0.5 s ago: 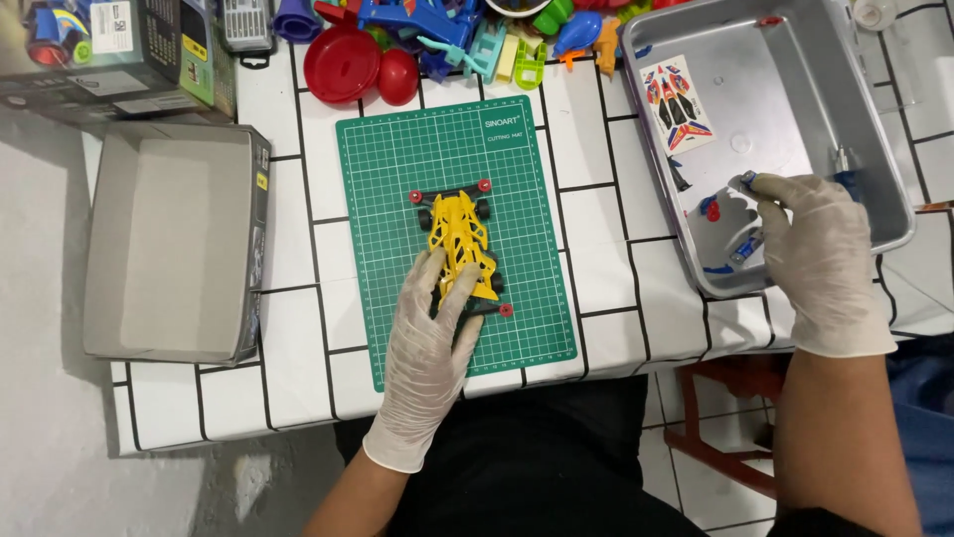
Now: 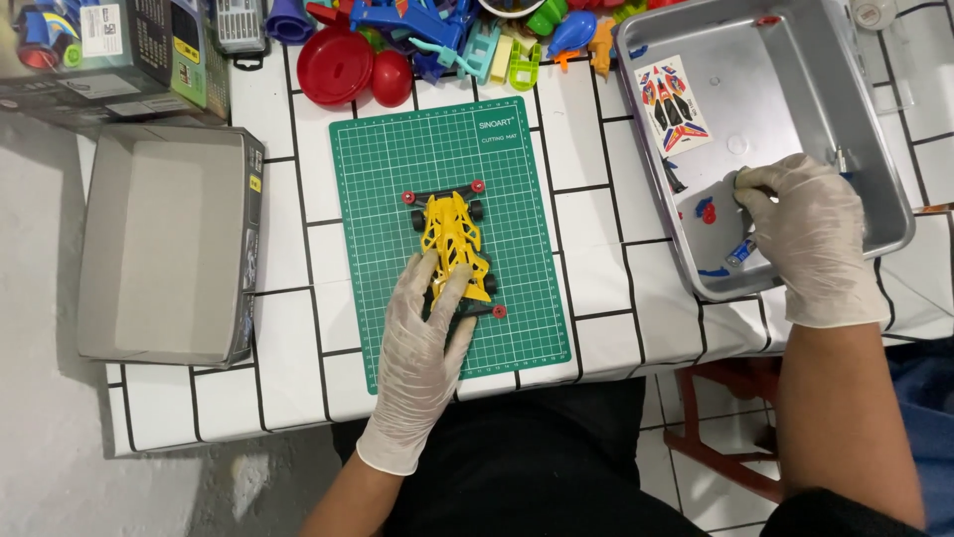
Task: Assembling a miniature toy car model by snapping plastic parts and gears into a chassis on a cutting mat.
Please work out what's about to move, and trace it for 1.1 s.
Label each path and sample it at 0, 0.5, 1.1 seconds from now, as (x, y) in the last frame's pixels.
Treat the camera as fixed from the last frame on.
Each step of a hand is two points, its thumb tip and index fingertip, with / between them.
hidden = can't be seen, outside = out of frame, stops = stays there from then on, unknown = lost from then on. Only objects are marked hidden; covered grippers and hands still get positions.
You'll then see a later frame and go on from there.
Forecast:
small yellowish plastic part: (742, 179) (728, 182) (523, 333)
left hand: (468, 312)/(460, 267) (467, 318)/(454, 269) (510, 346)/(522, 335)
right hand: (745, 192)/(739, 190) (720, 203)/(723, 192) (529, 348)/(531, 343)

